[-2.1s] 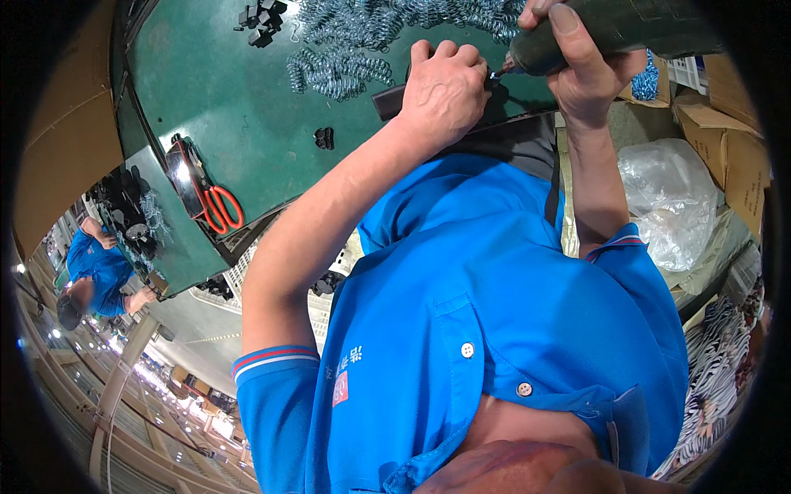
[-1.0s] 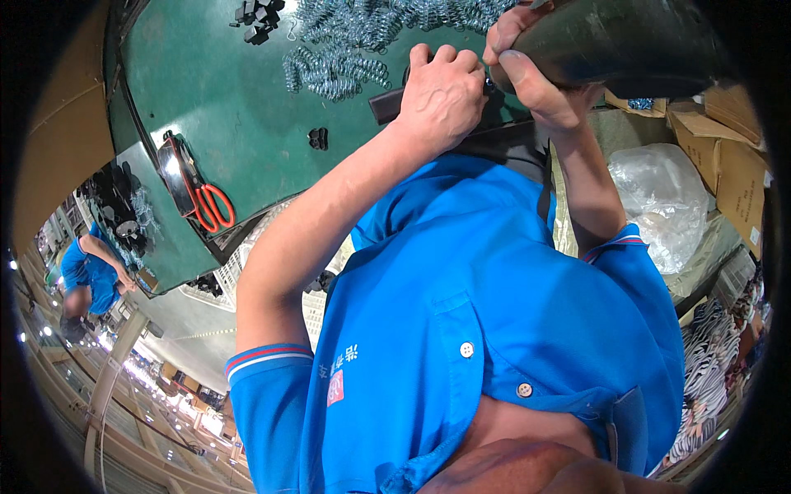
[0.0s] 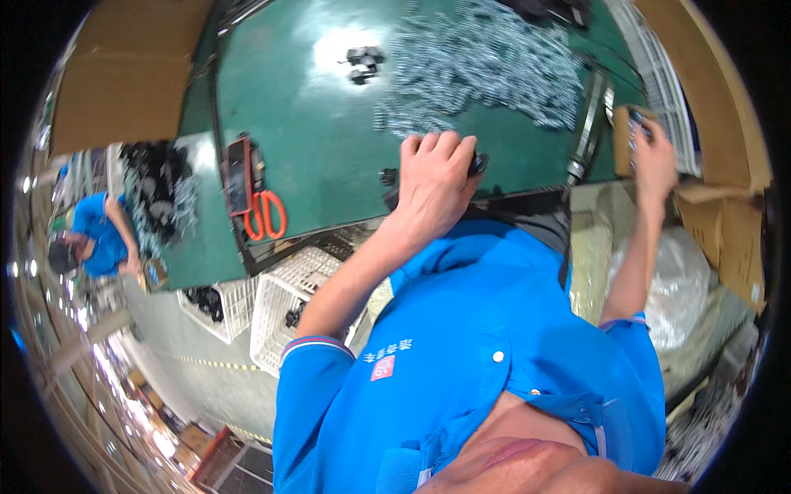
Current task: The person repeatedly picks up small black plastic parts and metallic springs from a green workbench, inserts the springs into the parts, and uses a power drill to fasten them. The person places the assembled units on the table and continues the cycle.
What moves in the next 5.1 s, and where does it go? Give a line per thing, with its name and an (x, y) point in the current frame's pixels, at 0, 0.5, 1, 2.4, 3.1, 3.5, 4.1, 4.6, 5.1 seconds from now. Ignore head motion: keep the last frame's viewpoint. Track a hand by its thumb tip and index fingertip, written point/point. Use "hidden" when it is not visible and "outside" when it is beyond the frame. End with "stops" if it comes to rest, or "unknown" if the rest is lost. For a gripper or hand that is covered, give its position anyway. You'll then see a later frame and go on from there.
round black plastic housing: hidden hidden outside (488, 155) (493, 173) stops
bluish metal spring: hidden hidden hidden hidden hidden hidden hidden (380, 44) (505, 127)
left hand: (468, 179)/(470, 145) (283, 279)/(265, 262) outside (529, 179)/(520, 173) (454, 158)/(451, 135) (348, 86)/(340, 75) (371, 40)/(375, 38) (373, 40)/(376, 37) (509, 132)/(512, 120)
right hand: (630, 127)/(637, 118) (641, 145)/(644, 145) (646, 166)/(650, 165) (656, 132)/(659, 134) (569, 210)/(573, 201) (564, 204)/(568, 195) stops

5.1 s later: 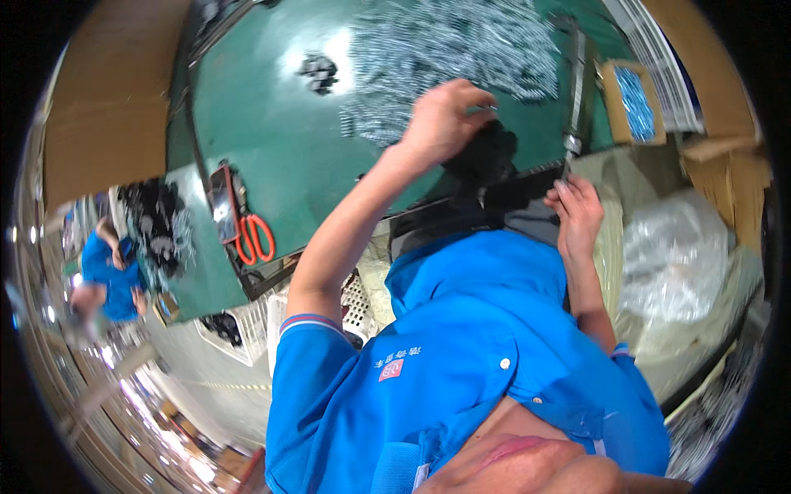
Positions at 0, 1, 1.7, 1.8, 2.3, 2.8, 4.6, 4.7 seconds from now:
round black plastic housing: (482, 154) (482, 154) (482, 154) (482, 154) hidden hidden (499, 160) (499, 161)
small black plastic cap: hidden (332, 54) (447, 161) (455, 158) (483, 156) hidden (502, 104) (502, 106)
left hand: (489, 114)/(490, 101) (350, 66)/(331, 68) (459, 175)/(424, 126) (463, 173)/(432, 125) (476, 176)/(462, 141) (482, 175)/(470, 144) (491, 160)/(464, 126) (493, 158)/(465, 125)
right hand: (564, 186)/(568, 175) (598, 145)/(594, 142) (470, 169)/(460, 142) (472, 171)/(463, 144) (483, 160)/(482, 146) (490, 158)/(487, 147) (502, 114)/(505, 104) (500, 114)/(503, 102)

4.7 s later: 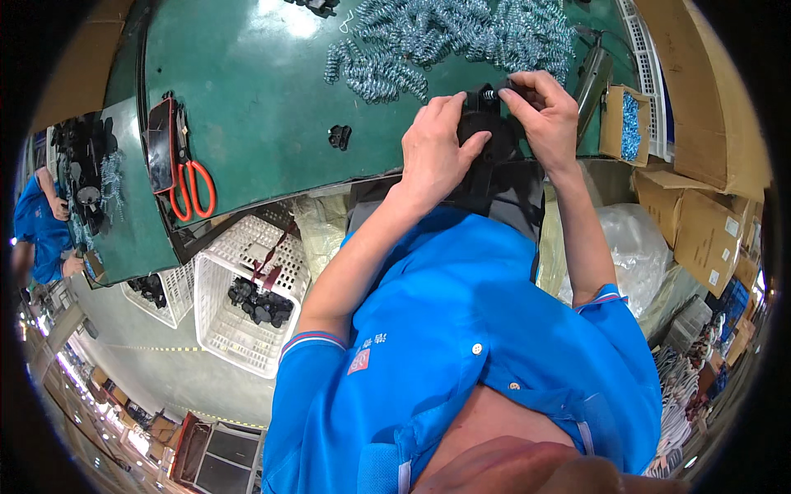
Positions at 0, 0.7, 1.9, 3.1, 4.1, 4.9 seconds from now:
dark green electric screwdriver: (591, 86) (591, 86) (591, 86) (591, 86) (596, 119) (640, 122)
round black plastic housing: (484, 140) (477, 134) (490, 177) (479, 143) (444, 125) (445, 130)
small black plastic cap: (508, 86) (488, 98) (516, 128) (488, 118) hidden hidden
left hand: (483, 136)/(462, 96) (483, 137)/(463, 98) (486, 127)/(503, 126) (487, 134)/(487, 97) (486, 137)/(488, 109) (493, 137)/(487, 112)
right hand: (504, 94)/(510, 83) (487, 106)/(498, 93) (519, 136)/(533, 125) (500, 128)/(498, 114) (602, 110)/(599, 87) (665, 118)/(662, 78)

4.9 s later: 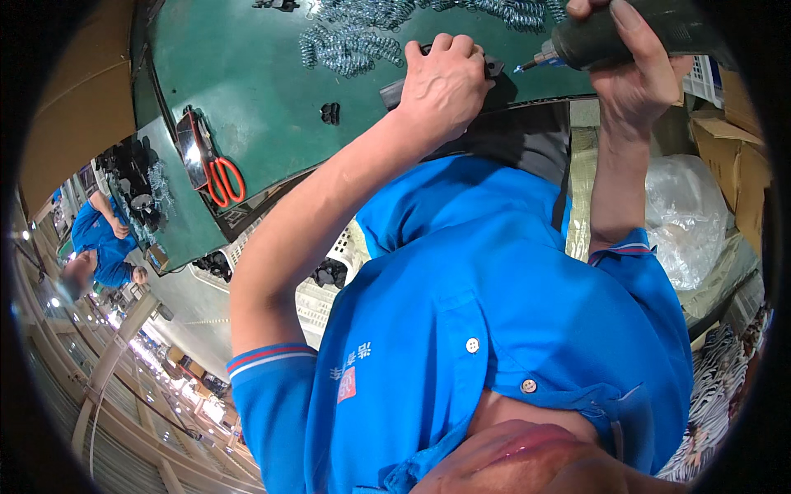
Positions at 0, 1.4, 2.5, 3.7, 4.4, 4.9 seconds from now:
dark green electric screwdriver: (630, 33) (609, 51) (610, 64) (596, 27) stops
round black plastic housing: (435, 84) (443, 74) (448, 73) (264, 305) hidden hidden
left hand: (486, 82)/(476, 57) (488, 88)/(493, 72) (488, 86)/(489, 82) (271, 272)/(258, 268) outside unknown
right hand: (648, 17)/outside (590, 46)/outside (539, 85)/outside (660, 57)/(663, 54) unknown

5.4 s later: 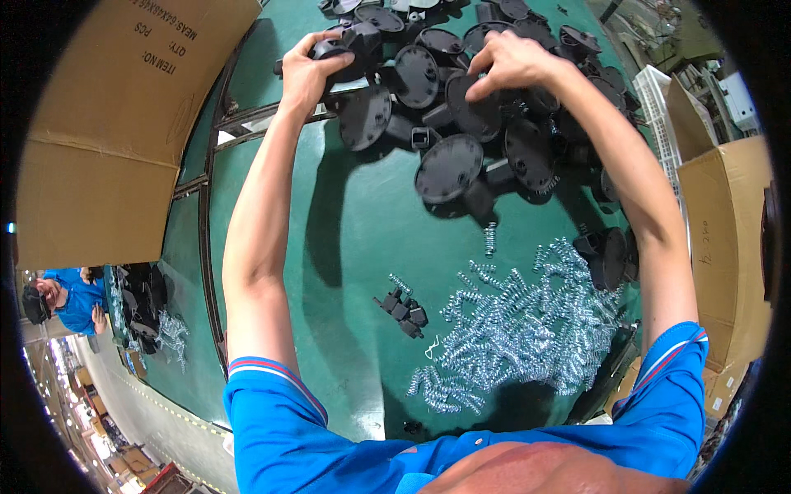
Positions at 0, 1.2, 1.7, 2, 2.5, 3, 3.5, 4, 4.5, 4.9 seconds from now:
round black plastic housing: (449, 169) (515, 302) (515, 302) (515, 302) (515, 302) (515, 302) (515, 302) (515, 302) (438, 444) (436, 436)
round black plastic housing: hidden (404, 89) (387, 127) (388, 122) (394, 122) (405, 124) (434, 129) (484, 244) hidden hidden
left hand: (351, 59)/(343, 39) (471, 78)/(481, 74) (445, 122)/(454, 119) (378, 81)/(371, 74) (361, 95)/(349, 98) (375, 123)/(366, 112) (405, 146)/(404, 125) (487, 354)/(478, 298) (435, 448)/(441, 425) (443, 420)/(446, 405)
right hand: (475, 100)/(478, 73) (569, 119)/(550, 69) (541, 202)/(532, 184) (479, 129)/(486, 112) (477, 68)/(472, 56) (488, 83)/(484, 72) (607, 136)/(623, 112) (549, 326)/(605, 253) (524, 418)/(533, 401) (481, 405)/(464, 399)

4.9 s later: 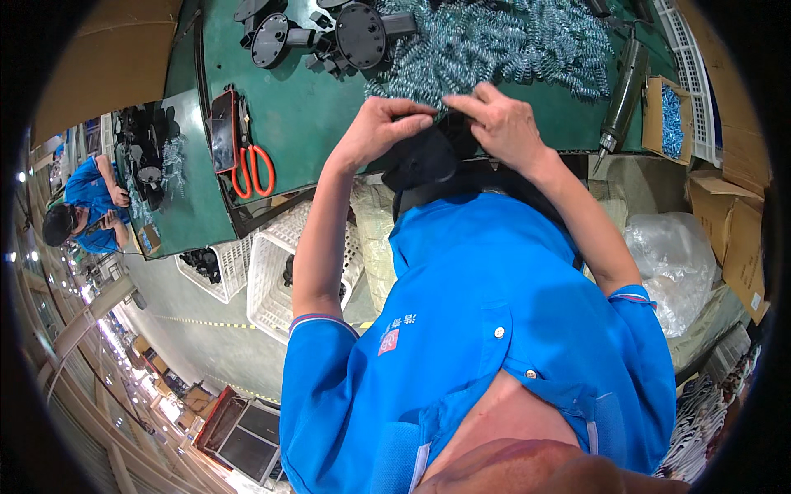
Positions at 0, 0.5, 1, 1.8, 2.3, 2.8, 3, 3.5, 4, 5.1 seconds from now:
round black plastic housing: (426, 161) (463, 134) stops
small black plastic cap: hidden hidden hidden hidden hidden hidden hidden hidden (345, 73) (508, 108)
bluish metal spring: hidden hidden (463, 72) (477, 41) (504, 79) (487, 91) stops
bluish metal spring: hidden hidden hidden (470, 44) (392, 19) (420, 58) (442, 63) (378, 73) stops
left hand: (426, 123)/(432, 114) (461, 99)/(464, 98) (433, 71)/(437, 56) (477, 47)/(479, 45) (396, 21)/(396, 7) (427, 64)/(418, 33) (456, 73)/(452, 42) (363, 66)/(348, 57) (351, 76)/(342, 67) (462, 123)/(463, 107)
right hand: (476, 117)/(448, 98) (519, 82)/(518, 68) (470, 72)/(474, 64) (492, 44)/(489, 43) (521, 87)/(522, 78) (496, 84)/(511, 67) (529, 72)/(537, 58) (548, 79)/(550, 69) (531, 86)/(532, 77) (512, 120)/(516, 101)

